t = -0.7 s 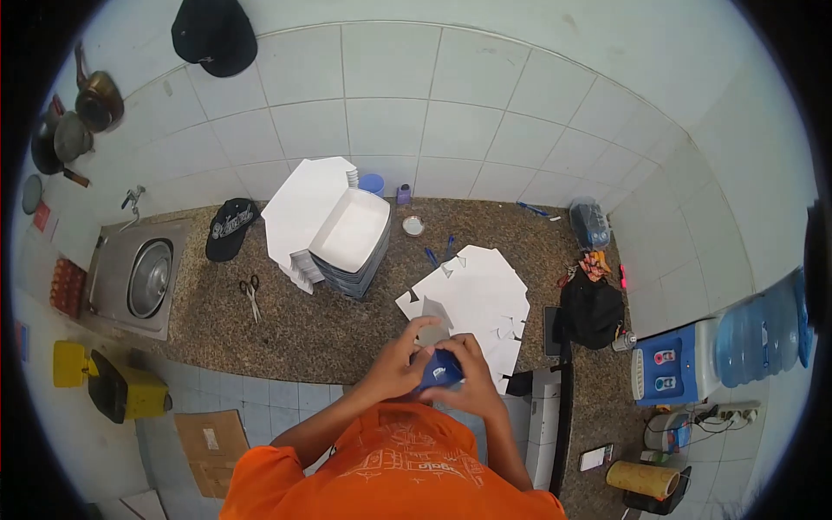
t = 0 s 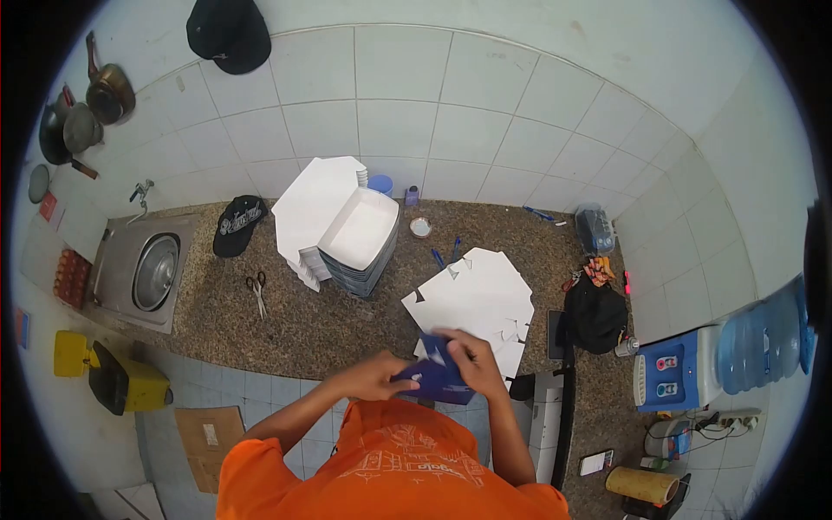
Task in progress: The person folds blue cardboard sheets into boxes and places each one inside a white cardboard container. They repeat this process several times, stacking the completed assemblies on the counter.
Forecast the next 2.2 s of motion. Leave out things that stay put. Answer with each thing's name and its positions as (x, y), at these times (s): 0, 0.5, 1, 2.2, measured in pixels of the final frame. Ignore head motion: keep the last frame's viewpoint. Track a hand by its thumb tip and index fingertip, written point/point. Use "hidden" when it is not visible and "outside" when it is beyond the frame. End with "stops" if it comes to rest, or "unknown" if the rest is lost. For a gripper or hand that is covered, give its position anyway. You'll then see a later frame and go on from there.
blue and white cardboard box sheet: (435, 372) (420, 392) (409, 374) (403, 321)
left hand: (417, 387)/(416, 381) (422, 379)/(429, 385) (412, 357)/(416, 372) (415, 290)/(428, 290)
right hand: (448, 345)/(440, 335) (437, 393)/(427, 380) (424, 362)/(424, 344) (436, 338)/(441, 318)

